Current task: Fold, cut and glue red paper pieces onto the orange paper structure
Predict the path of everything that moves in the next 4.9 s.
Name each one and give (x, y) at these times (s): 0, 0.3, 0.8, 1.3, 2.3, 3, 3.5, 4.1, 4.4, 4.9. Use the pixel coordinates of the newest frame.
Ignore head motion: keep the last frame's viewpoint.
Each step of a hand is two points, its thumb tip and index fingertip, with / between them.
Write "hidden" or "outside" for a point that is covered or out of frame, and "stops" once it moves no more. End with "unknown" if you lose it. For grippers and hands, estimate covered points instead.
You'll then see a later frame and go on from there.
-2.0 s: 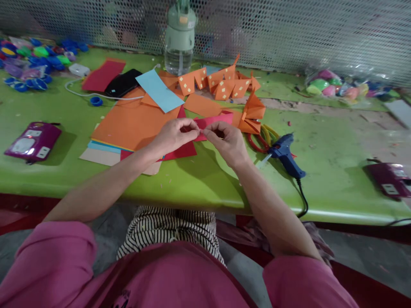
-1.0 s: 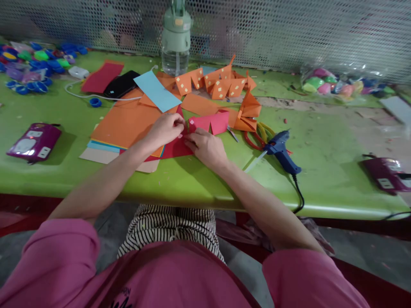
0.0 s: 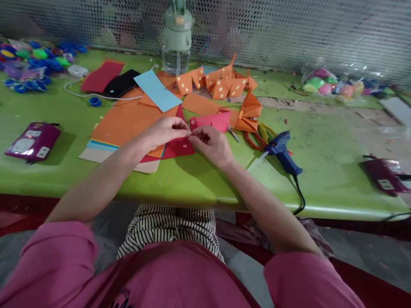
blue hot glue gun: (281, 150) (281, 150) (281, 150) (281, 150) (281, 150) (278, 144) (322, 134) (228, 135) (218, 139) (216, 141)
left hand: (189, 132)/(188, 132) (192, 132)/(190, 132) (191, 132)/(185, 132) (195, 131)/(189, 134) (192, 128)/(188, 129) (186, 124)/(184, 126) stops
right hand: (189, 137)/(190, 136) (194, 132)/(194, 135) (205, 128)/(203, 129) (201, 125)/(200, 128) (199, 134)/(200, 135) (266, 146)/(273, 126) (296, 141)/(283, 133) (214, 142)/(216, 145) (204, 144)/(213, 146) (202, 143)/(210, 146)

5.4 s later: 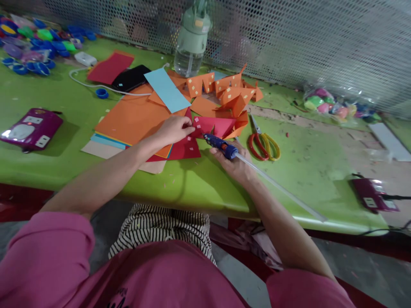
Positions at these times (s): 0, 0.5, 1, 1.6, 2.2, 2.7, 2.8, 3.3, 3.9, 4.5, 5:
blue hot glue gun: (222, 146) (222, 146) (222, 146) (222, 146) (274, 144) (265, 154) (273, 157) stops
right hand: (208, 148)/(217, 153) (207, 147)/(216, 153) (207, 147)/(214, 152) (207, 147)/(215, 151) (252, 148)/(278, 154) (242, 148)/(244, 150) (211, 149)/(211, 152) (195, 149)/(192, 149) (206, 134)/(204, 136) (204, 131)/(203, 132) (208, 136)/(204, 135)

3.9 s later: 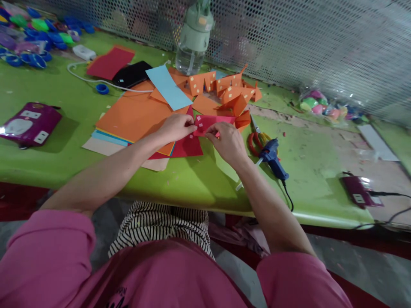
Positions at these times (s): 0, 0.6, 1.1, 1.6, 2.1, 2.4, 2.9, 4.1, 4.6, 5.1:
folded red paper piece: (213, 122) (210, 122) (213, 123) (216, 124) (217, 123) (218, 124) (213, 124) (222, 122) (260, 131) (239, 127)
blue hot glue gun: (272, 155) (272, 155) (272, 155) (272, 155) (272, 155) (272, 155) (272, 155) (269, 153) (301, 153) (326, 158)
left hand: (195, 127)/(193, 130) (195, 127)/(193, 131) (196, 127)/(193, 130) (196, 127)/(193, 131) (195, 127)/(192, 131) (195, 127)/(192, 130) (186, 122)/(183, 124) (182, 104)/(177, 110) (216, 126)/(213, 127) (249, 129)/(252, 129)
right hand: (208, 132)/(206, 135) (205, 129)/(205, 131) (210, 134)/(206, 133) (206, 139)/(203, 134) (202, 143)/(201, 131) (203, 143)/(201, 130) (217, 143)/(213, 142) (261, 161)/(264, 151) (284, 157)/(286, 146) (313, 161)/(295, 154)

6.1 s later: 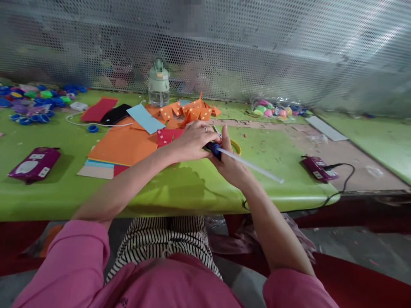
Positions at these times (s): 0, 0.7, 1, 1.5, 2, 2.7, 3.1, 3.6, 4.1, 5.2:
folded red paper piece: (168, 136) (168, 136) (173, 134) (174, 135) stops
blue hot glue gun: (215, 150) (213, 137) (200, 133) (196, 136) (194, 137) (195, 137) (196, 136) (193, 138) (194, 138) (226, 147)
left hand: (211, 152)/(218, 145) (173, 113)/(179, 112) (171, 123)/(173, 127) (172, 128)/(176, 130) (171, 129)/(178, 131) (172, 130)/(177, 131) stops
right hand: (207, 152)/(221, 122) (202, 145)/(205, 147) (191, 139)/(194, 146) (190, 141)/(194, 149) (188, 142)/(194, 151) (189, 143)/(194, 149) (190, 142)/(195, 149) (188, 144)/(196, 149) (187, 144)/(192, 148) (173, 150)/(172, 152)

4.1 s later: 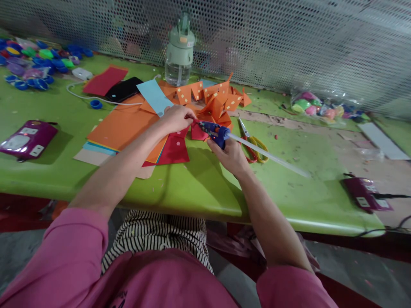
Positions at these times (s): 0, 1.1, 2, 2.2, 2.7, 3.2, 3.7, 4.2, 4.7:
blue hot glue gun: (216, 133) (254, 149) stops
left hand: (190, 120)/(195, 120) (189, 120)/(195, 120) (179, 143)/(184, 143) (184, 143)/(188, 140) (186, 139)/(187, 139) (186, 136)/(183, 133) (191, 139)/(191, 138) (191, 136)/(190, 139) (187, 115)/(191, 117)
right hand: (206, 140)/(211, 145) (187, 145)/(185, 146) (183, 142)/(191, 142) (185, 142)/(194, 138) (187, 141)/(197, 138) (194, 136)/(196, 133) (189, 136)/(192, 136) (191, 136)/(195, 139) (199, 125)/(199, 127)

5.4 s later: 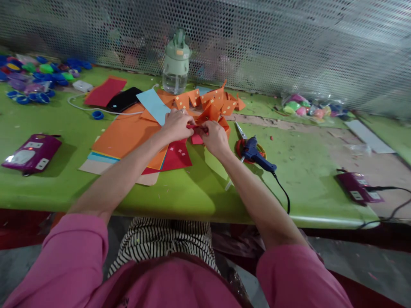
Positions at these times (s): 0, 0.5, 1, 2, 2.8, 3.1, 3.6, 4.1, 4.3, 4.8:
blue hot glue gun: (253, 151) (253, 151) (253, 151) (253, 151) (253, 151) (251, 149) (256, 148) (233, 142) (229, 143) (220, 145)
left hand: (188, 132)/(193, 127) (191, 130)/(194, 128) (178, 118)/(179, 120) (175, 123)/(179, 124) (188, 142)/(191, 142) (184, 153)/(182, 154) (177, 138)/(178, 144) (192, 130)/(191, 124) (189, 129)/(189, 128) (191, 128)/(191, 129)
right hand: (196, 129)/(198, 131) (196, 128)/(200, 131) (189, 149)/(188, 149) (191, 143)/(194, 144) (193, 142)/(201, 141) (250, 154)/(250, 142) (255, 156)/(258, 142) (218, 149)/(219, 148) (219, 151)/(217, 152) (212, 150)/(221, 156)

